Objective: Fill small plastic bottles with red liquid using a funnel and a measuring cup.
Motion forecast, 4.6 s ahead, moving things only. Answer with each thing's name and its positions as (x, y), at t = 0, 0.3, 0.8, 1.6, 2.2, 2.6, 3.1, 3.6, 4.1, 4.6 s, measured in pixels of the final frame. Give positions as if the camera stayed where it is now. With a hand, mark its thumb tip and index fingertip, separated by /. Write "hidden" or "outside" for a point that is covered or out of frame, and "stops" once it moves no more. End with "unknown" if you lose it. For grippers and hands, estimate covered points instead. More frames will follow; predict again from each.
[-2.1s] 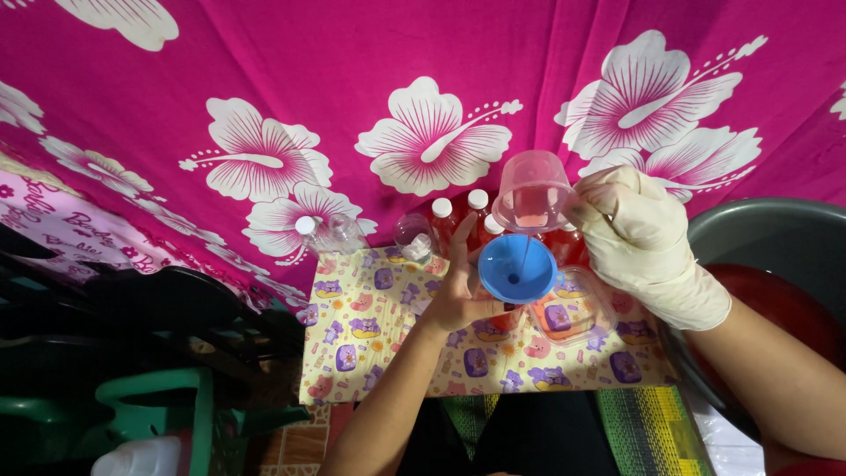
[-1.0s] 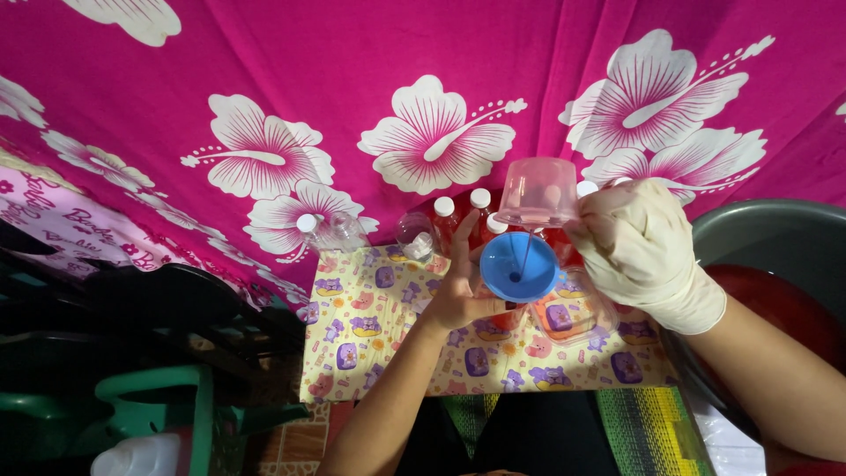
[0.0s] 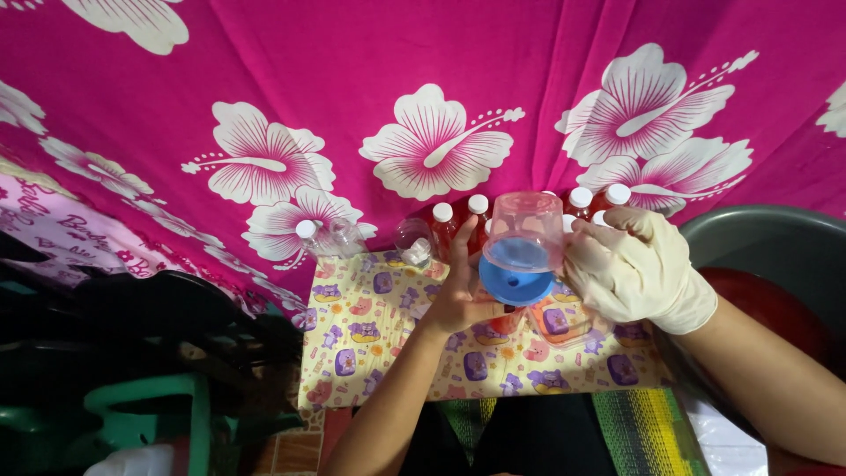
translucent pink measuring cup: (526, 231) (531, 234) (526, 246) (570, 233) (787, 272) (764, 294) (726, 297) (733, 297) (723, 297) (724, 302)
right hand: (565, 249)/(568, 250) (567, 259)/(574, 256) (572, 285)/(562, 272) (607, 232)/(621, 252) (821, 265)/(823, 277) (792, 288)/(799, 301) (747, 293)/(757, 305) (746, 282)/(776, 322) (744, 306)/(754, 317) (744, 305)/(751, 314)

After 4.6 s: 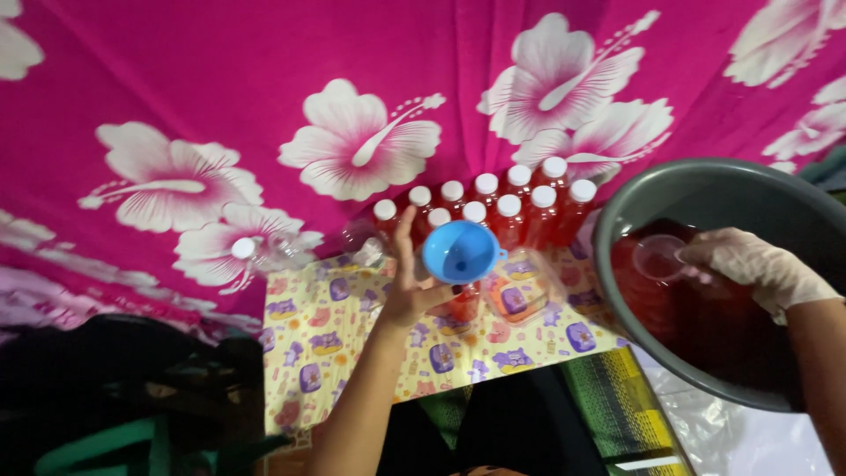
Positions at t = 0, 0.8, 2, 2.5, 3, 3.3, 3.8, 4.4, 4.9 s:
translucent pink measuring cup: (661, 258) (645, 248) (687, 241) (700, 234) stops
right hand: (679, 258)/(685, 265) (645, 262)/(630, 246) (712, 237)/(716, 255) (724, 233)/(733, 247) (731, 230)/(732, 246) (730, 229)/(734, 249) (731, 231)/(733, 252) (734, 232)/(733, 246) (741, 228)/(731, 235)

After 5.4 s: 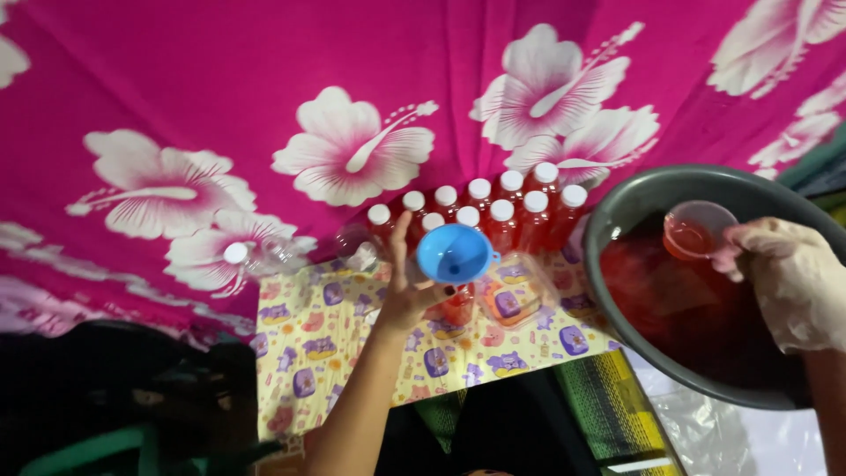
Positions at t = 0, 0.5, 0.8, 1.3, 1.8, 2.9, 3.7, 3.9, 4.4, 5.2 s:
translucent pink measuring cup: (701, 230) (709, 247) (715, 216) (507, 173) (462, 199) (454, 210) (455, 209) (454, 209) (455, 211) (461, 212)
left hand: (452, 291)/(408, 217) (460, 289)/(419, 213) (459, 291)/(419, 213) (455, 294)/(408, 215) (460, 307)/(406, 222) stops
right hand: (736, 234)/(731, 237) (742, 247)/(737, 261) (766, 214)/(770, 236) (550, 151)/(546, 175) (496, 188)/(498, 194) (491, 218)/(491, 223) (491, 224)/(493, 219) (482, 218)/(494, 220) (483, 219)/(494, 221) (503, 212)/(499, 212)

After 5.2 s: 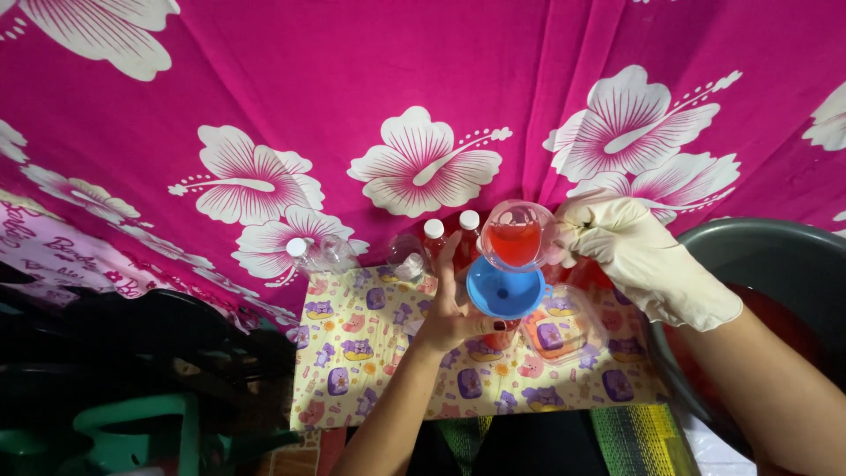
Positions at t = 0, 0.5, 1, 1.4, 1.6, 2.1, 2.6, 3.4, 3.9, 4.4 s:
right hand: (562, 241)/(558, 241) (561, 235)/(560, 237) (552, 236)/(558, 242) (551, 242)/(561, 251) (555, 243)/(562, 251) (547, 251)/(556, 258) (551, 258)/(555, 258) (549, 262)/(553, 261) (539, 253)/(551, 265) (541, 253)/(549, 261)

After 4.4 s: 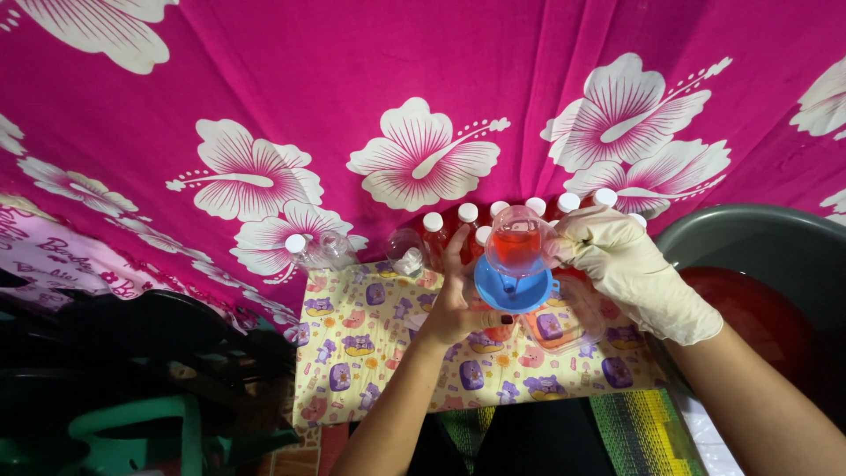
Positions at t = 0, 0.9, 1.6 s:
right hand: (539, 250)/(547, 258) (544, 247)/(553, 256) (550, 237)/(561, 238)

